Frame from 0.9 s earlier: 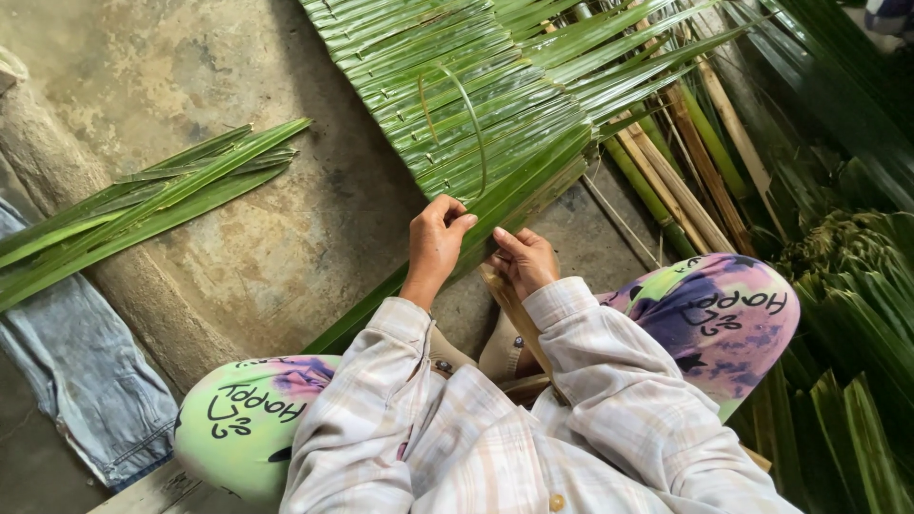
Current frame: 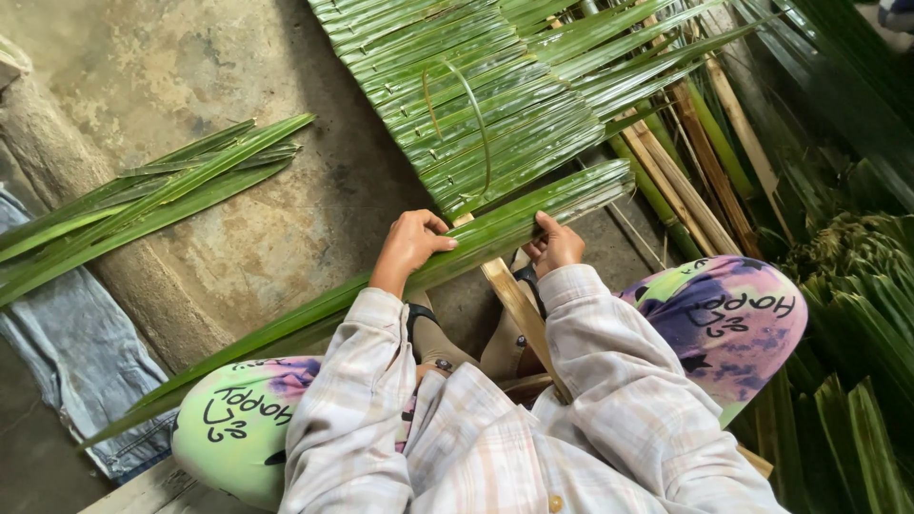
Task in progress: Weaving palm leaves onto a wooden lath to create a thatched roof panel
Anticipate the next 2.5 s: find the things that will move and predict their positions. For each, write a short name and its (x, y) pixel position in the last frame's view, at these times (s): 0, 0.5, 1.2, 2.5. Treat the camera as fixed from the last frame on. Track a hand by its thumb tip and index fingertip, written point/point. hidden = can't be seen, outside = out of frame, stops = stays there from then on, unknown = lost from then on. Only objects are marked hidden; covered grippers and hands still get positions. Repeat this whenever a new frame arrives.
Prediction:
long green palm leaf: (421, 271) (430, 264) (427, 266) (447, 260)
right hand: (536, 213)/(548, 226) (538, 204)/(549, 216) (538, 203)/(548, 217) (500, 217)/(513, 230)

